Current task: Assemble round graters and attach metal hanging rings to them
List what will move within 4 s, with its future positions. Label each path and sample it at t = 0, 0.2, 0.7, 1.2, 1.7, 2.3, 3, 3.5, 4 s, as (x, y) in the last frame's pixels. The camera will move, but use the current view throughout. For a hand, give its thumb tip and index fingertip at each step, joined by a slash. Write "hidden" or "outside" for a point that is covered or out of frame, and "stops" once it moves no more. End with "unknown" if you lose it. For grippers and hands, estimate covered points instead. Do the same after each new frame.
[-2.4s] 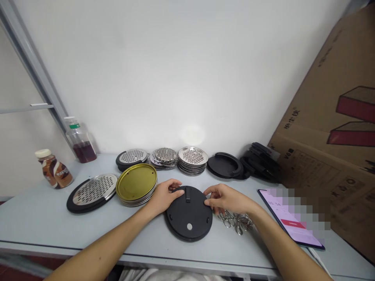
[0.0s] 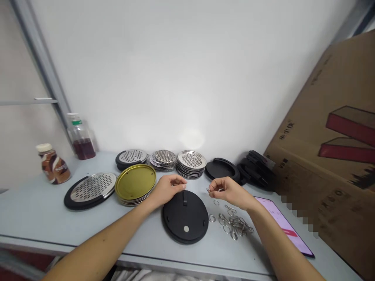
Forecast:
small metal hanging ring: (185, 186) (185, 186) (189, 194) (188, 193) (187, 191) (186, 183) (187, 187) (188, 190) (186, 191)
small metal hanging clip: (209, 190) (194, 186) (191, 194) (190, 193) (190, 192) (192, 183) (189, 188) (190, 190) (188, 191)
left hand: (187, 185)/(187, 184) (187, 188)/(188, 186) (188, 196)/(191, 193) (186, 193)/(191, 194) (186, 191)/(190, 192) (186, 185)/(187, 178) (187, 191)/(190, 184) (187, 193)/(190, 188) (188, 195)/(190, 189)
right hand: (211, 194)/(211, 193) (196, 192)/(196, 189) (193, 194)/(191, 198) (194, 196)/(191, 199) (190, 194)/(187, 197) (195, 185)/(191, 185) (190, 189)/(189, 193) (190, 189)/(188, 194) (190, 192)/(188, 195)

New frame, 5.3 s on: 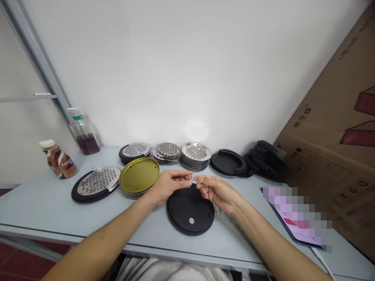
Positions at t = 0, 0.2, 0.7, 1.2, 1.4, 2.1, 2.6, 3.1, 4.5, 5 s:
left hand: (192, 184)/(193, 173) (193, 186)/(195, 177) (192, 187)/(197, 179) (193, 186)/(196, 180) (193, 185)/(197, 181) (188, 182)/(195, 181) (188, 182)/(194, 182) (188, 183)/(194, 182) (184, 175)/(190, 173) (190, 181)/(193, 178)
right hand: (199, 180)/(195, 179) (199, 181)/(196, 180) (197, 182)/(196, 186) (198, 183)/(194, 182) (197, 186)/(193, 183) (191, 189)/(189, 191) (193, 189)/(189, 195) (194, 190)/(190, 195) (198, 179)/(194, 179) (194, 182)/(191, 176)

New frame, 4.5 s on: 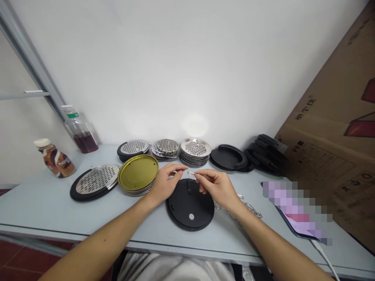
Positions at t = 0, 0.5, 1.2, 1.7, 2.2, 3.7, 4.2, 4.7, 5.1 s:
small metal hanging ring: (187, 171) (190, 177) (190, 176) (188, 176) (188, 178) stops
small metal hanging clip: (192, 174) (192, 179) (194, 176) (191, 177) (191, 179) stops
left hand: (183, 172)/(188, 170) (189, 177)/(192, 175) (187, 178)/(192, 175) (187, 176)/(191, 174) (185, 178)/(191, 177) (182, 181)/(188, 180) (182, 183)/(188, 182) (184, 183)/(191, 183) (183, 182)/(190, 180)
right hand: (196, 176)/(192, 176) (192, 179)/(189, 172) (193, 181)/(191, 174) (195, 176)/(191, 175) (197, 180)/(190, 178) (194, 184)/(186, 183) (193, 184)/(187, 185) (195, 184)/(189, 185) (196, 184)/(190, 183)

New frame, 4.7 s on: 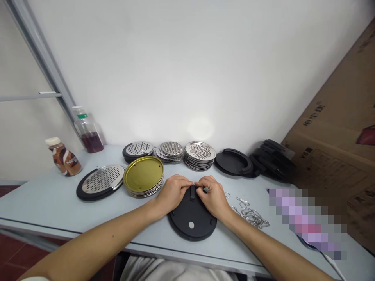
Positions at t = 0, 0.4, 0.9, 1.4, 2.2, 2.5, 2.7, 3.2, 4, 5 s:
round grater with black plastic back: (192, 214) (192, 214) (192, 214) (193, 214) (201, 209) (199, 194) (199, 188) (197, 182) (199, 187) (102, 161)
small metal hanging ring: (193, 183) (193, 183) (194, 184) (195, 184) (204, 181) (211, 175) hidden hidden hidden hidden
small metal hanging clip: (196, 184) (196, 185) (198, 184) (199, 182) (208, 181) (214, 175) (215, 175) hidden hidden hidden
left hand: (189, 186)/(196, 187) (188, 185)/(195, 184) (188, 185)/(196, 185) (191, 185)/(196, 184) (198, 237)/(209, 192) (198, 224)/(208, 185) (193, 200)/(205, 182) (195, 186)/(194, 178) (187, 172)/(191, 171) (94, 159)/(96, 158)
right hand: (200, 188)/(194, 189) (202, 189)/(195, 186) (203, 188)/(196, 182) (202, 182)/(198, 180) (208, 177)/(212, 180) (213, 172)/(216, 174) (214, 172)/(215, 173) (214, 175)/(212, 172) (214, 183)/(216, 185) (203, 184)/(203, 187)

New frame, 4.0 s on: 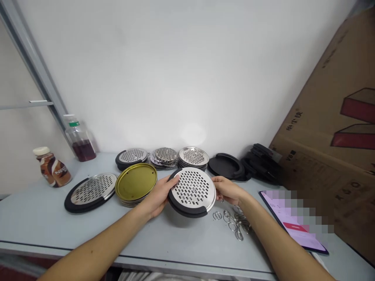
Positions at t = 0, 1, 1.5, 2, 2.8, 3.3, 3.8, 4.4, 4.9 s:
round grater with black plastic back: (192, 192) (94, 170) (94, 184) (97, 184) stops
gold round metal tray: (136, 182) (136, 182) (136, 182) (136, 182) (141, 182) (143, 181) (174, 185) (192, 213) (191, 213)
left hand: (180, 177)/(184, 176) (85, 167)/(87, 166) (84, 176)/(80, 179) (87, 180)/(88, 174) (137, 165)/(141, 164) (137, 164)/(137, 165) (167, 162)/(168, 164) (187, 188)/(190, 191) (179, 193)/(184, 195)
right hand: (207, 187)/(209, 189) (196, 189)/(197, 193) (196, 190)/(196, 193) (195, 191)/(196, 194) (189, 206)/(186, 190) (199, 226)/(191, 188) (211, 226)/(196, 186) (218, 217)/(200, 188) (201, 192)/(196, 183)

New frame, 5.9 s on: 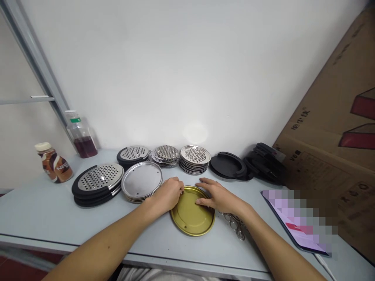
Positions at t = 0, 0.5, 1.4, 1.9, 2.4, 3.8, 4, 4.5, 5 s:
perforated steel grater disc: (167, 151) (169, 151) (190, 185) (193, 204) (192, 209) (193, 212) stops
left hand: (179, 191)/(183, 195) (175, 159)/(169, 149) (186, 202)/(188, 184) (189, 222)/(195, 203) (189, 229)/(194, 210) (179, 194)/(184, 196) stops
right hand: (197, 203)/(196, 184) (208, 189)/(199, 183) (210, 190)/(200, 182) (208, 188)/(201, 181) (207, 190)/(202, 182) (212, 203)/(206, 198) (214, 201)/(206, 197) (213, 207)/(204, 199) (212, 207)/(203, 199)

